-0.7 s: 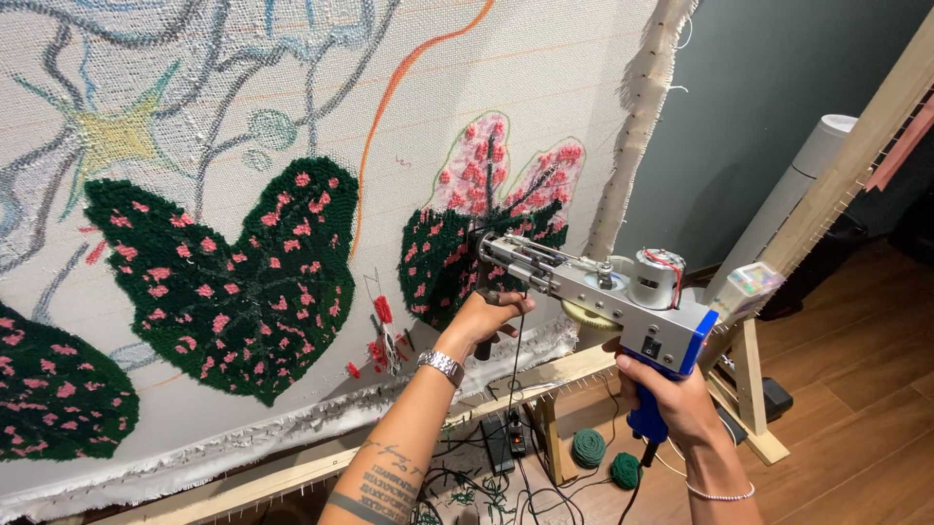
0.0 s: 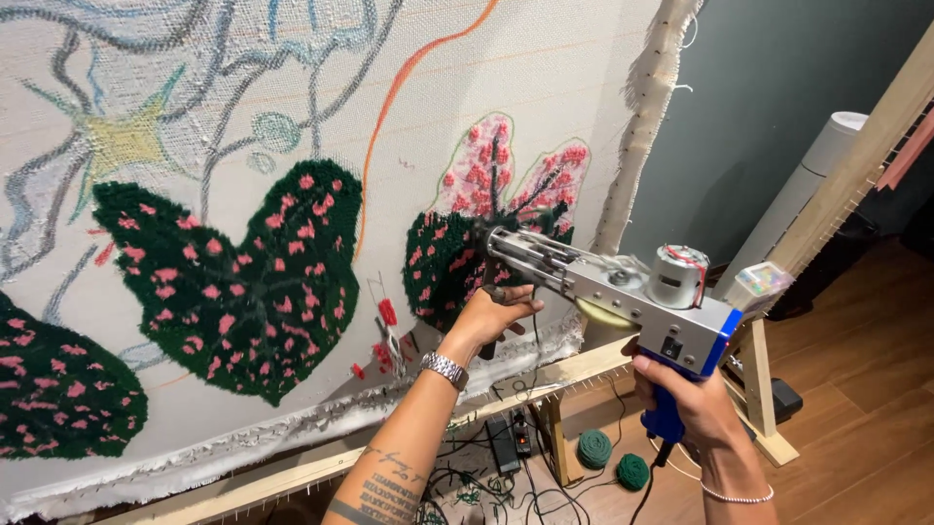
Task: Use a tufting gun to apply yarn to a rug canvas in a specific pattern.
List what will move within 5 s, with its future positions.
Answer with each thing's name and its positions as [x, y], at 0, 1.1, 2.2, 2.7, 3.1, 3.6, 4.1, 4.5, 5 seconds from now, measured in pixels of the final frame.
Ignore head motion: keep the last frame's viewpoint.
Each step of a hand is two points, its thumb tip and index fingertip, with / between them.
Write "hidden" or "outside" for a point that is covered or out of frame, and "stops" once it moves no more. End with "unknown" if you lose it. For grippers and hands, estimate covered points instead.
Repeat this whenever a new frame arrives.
silver and blue tufting gun: [647, 309] [671, 316] [703, 318] [684, 319] [676, 323] [671, 322] [655, 319] [651, 318] [628, 319]
left hand: [537, 309]/[531, 294] [552, 306]/[564, 303] [477, 253]/[484, 255] [546, 328]/[543, 291] [560, 308]/[564, 315] [562, 322]/[554, 328] [560, 331]/[553, 324] [555, 331]/[551, 320] [536, 301]/[529, 295]
right hand: [638, 363]/[634, 357] [671, 381]/[672, 367] [710, 376]/[702, 351] [696, 382]/[688, 362] [687, 389]/[670, 360] [685, 387]/[677, 368] [669, 383]/[669, 382] [666, 380]/[663, 376] [626, 371]/[629, 366]

